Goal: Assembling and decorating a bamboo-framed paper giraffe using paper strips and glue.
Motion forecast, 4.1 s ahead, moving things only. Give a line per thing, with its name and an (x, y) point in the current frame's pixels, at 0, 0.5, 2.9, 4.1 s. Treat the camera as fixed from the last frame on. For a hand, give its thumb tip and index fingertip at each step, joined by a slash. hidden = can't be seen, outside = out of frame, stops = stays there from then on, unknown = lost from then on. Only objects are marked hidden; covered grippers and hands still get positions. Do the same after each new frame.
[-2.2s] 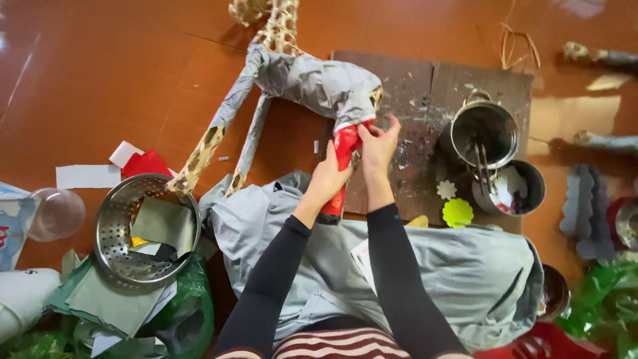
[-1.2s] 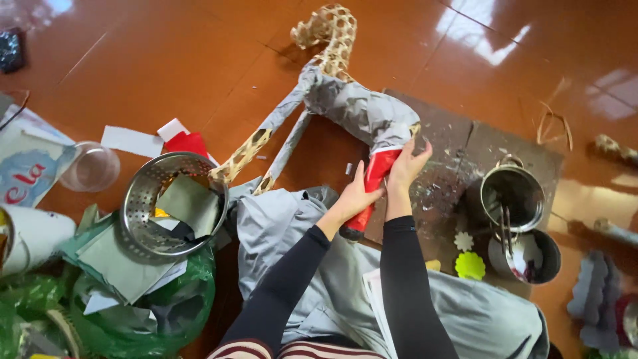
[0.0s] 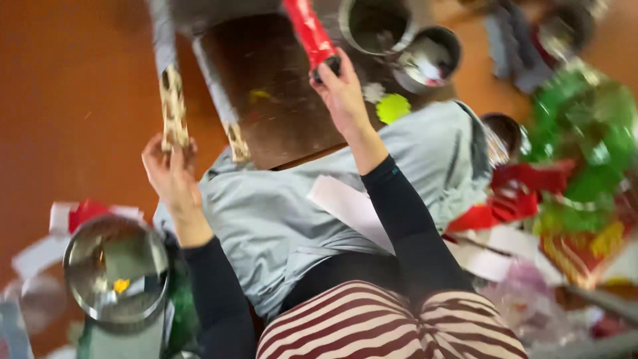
bamboo-framed paper giraffe: (229, 12) outside stops
dark gray paper sheet: (128, 254) hidden (41, 243) (271, 161)
left hand: (175, 146)/(160, 138) (258, 154)/(253, 142) (28, 221)/(27, 223) (261, 166)/(257, 161)
right hand: (323, 67)/(330, 46) (419, 100)/(416, 100) (460, 97)/(450, 91) (300, 157)/(296, 137)

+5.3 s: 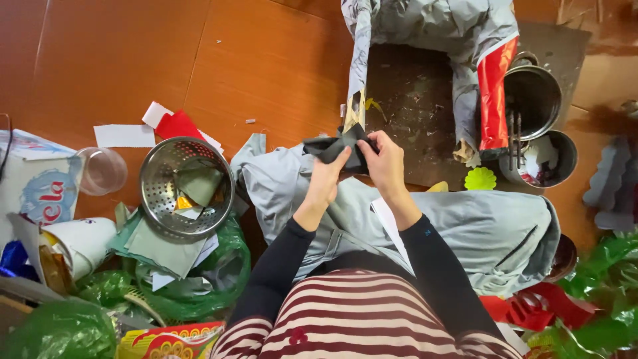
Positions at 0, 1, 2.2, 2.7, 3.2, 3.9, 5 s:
bamboo-framed paper giraffe: (429, 22) (420, 16) (432, 4) (445, 16) (440, 18) (451, 7) (436, 20)
dark gray paper sheet: (341, 152) (350, 145) (343, 149) (333, 148) (328, 151) (328, 159) (316, 153)
red paper strip with white back: (391, 227) (391, 227) (391, 227) (398, 213) (408, 216) (426, 238) (386, 166)
left hand: (347, 151)/(346, 142) (355, 129)/(339, 98) (358, 128)/(355, 114) (352, 137)/(346, 131) (347, 138)/(342, 127) (346, 146)/(340, 138) (317, 124)/(329, 116)
right hand: (360, 141)/(367, 139) (401, 126)/(394, 123) (357, 134)/(352, 123) (392, 233)/(407, 208) (410, 219)/(411, 206) (485, 99)/(491, 99) (340, 154)/(336, 130)

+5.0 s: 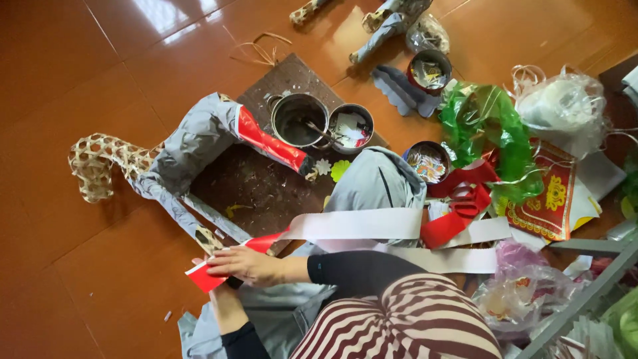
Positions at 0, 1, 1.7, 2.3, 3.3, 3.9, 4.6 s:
bamboo-framed paper giraffe: (191, 143) (157, 165) (157, 165) (157, 165) (145, 167) (144, 157) (150, 171)
dark gray paper sheet: (232, 280) (237, 268) (237, 268) hidden (245, 267) (239, 275) hidden
red paper strip with white back: (274, 239) (224, 249) (225, 242) (227, 238) (221, 262) (220, 261) (177, 206)
left hand: (208, 266)/(212, 249) (203, 274)/(201, 268) (210, 268)/(196, 266) (236, 255)/(206, 248) (219, 266)/(203, 255) (221, 279)/(226, 277) (202, 214)/(192, 208)
right hand: (231, 275)/(207, 270) (241, 237)/(242, 249) (239, 241)/(241, 243) (241, 238)/(240, 240) (198, 237)/(197, 253) (199, 238)/(191, 248) (193, 261)/(196, 238)

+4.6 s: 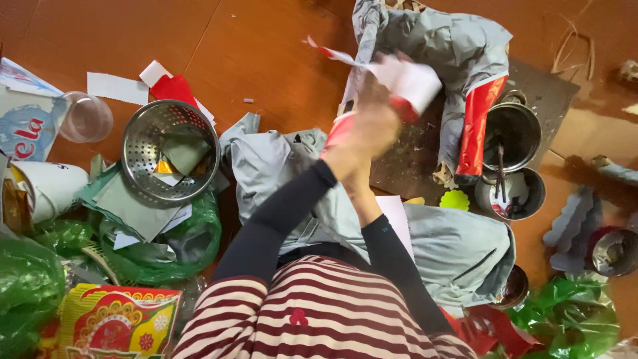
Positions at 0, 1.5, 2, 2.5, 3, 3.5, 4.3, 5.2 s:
bamboo-framed paper giraffe: (439, 45) (439, 30) (439, 36) (435, 40) (447, 33) (439, 43) (435, 55) (433, 49)
dark gray paper sheet: hidden hidden (333, 174) (329, 178) (329, 175) (330, 173) (346, 190) (337, 186)
red paper strip with white back: (399, 88) (381, 129) (340, 141) (311, 51) (385, 102) (362, 123) (343, 134) (375, 108)
left hand: (395, 113)/(395, 99) (354, 146)/(330, 108) (312, 104)/(311, 124) (348, 79)/(347, 74) (396, 120)/(405, 94) (358, 128)/(341, 108) (366, 149)/(340, 108) (364, 115)/(337, 84)
right hand: (345, 129)/(358, 117) (348, 114)/(341, 118) (342, 118)/(338, 122) (338, 126)/(360, 106) (372, 120)/(373, 114) (369, 137)/(361, 146) (365, 110)/(354, 122) (378, 112)/(373, 111)

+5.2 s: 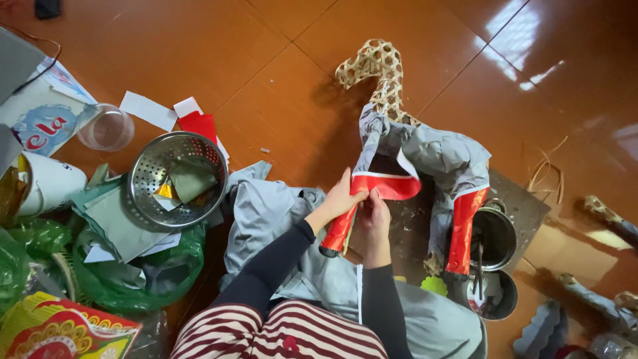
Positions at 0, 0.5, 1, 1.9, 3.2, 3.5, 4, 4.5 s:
bamboo-framed paper giraffe: (431, 152) (430, 154) (441, 149) (426, 141) (423, 175) (421, 178) (413, 182) (421, 157)
dark gray paper sheet: (329, 251) (329, 263) (332, 272) (322, 269) (322, 277) (320, 274) (319, 278) (320, 263)
red paper strip with white back: (374, 186) (342, 233) (348, 220) (365, 173) (337, 234) (334, 235) (332, 237) (339, 211)
glue brush stick: (480, 269) (480, 269) (480, 269) (480, 269) (470, 282) (476, 285) (480, 261) (374, 179)
left hand: (365, 192)/(345, 161) (353, 202)/(344, 180) (339, 156)/(327, 133) (358, 182)/(345, 162) (365, 175)/(369, 165) (364, 180)/(367, 168) (361, 174)/(364, 165) (352, 148)/(363, 142)
right hand: (375, 189)/(371, 187) (352, 180)/(355, 181) (365, 173)/(350, 176) (372, 182)/(366, 185) (467, 284)/(475, 292) (482, 299)/(486, 300) (481, 287)/(475, 282) (388, 210)/(389, 200)

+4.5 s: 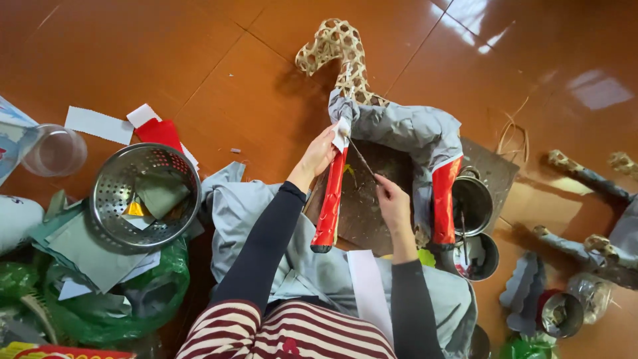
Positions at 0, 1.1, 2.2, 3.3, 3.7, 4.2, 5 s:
bamboo-framed paper giraffe: (404, 128) (398, 116) (377, 114) (378, 97) (345, 41) (309, 67) (314, 61)
dark gray paper sheet: (320, 248) (317, 245) (304, 250) (322, 176) (372, 206) (326, 205) (320, 189)
red paper strip with white back: (331, 194) (328, 185) (309, 203) (337, 125) (374, 120) (331, 152) (338, 141)
glue brush stick: (361, 157) (476, 214) stops
left hand: (334, 129)/(345, 122) (329, 124)/(339, 121) (321, 136)/(320, 134) (312, 183)/(317, 185) (291, 173)/(298, 170) (307, 144)/(320, 147) (287, 168)/(286, 169)
right hand: (378, 186)/(378, 175) (436, 189)/(438, 186) (318, 127)/(322, 132) (327, 151)/(322, 147) (383, 189)/(377, 174) (417, 232)/(416, 228) (482, 323)/(472, 323)

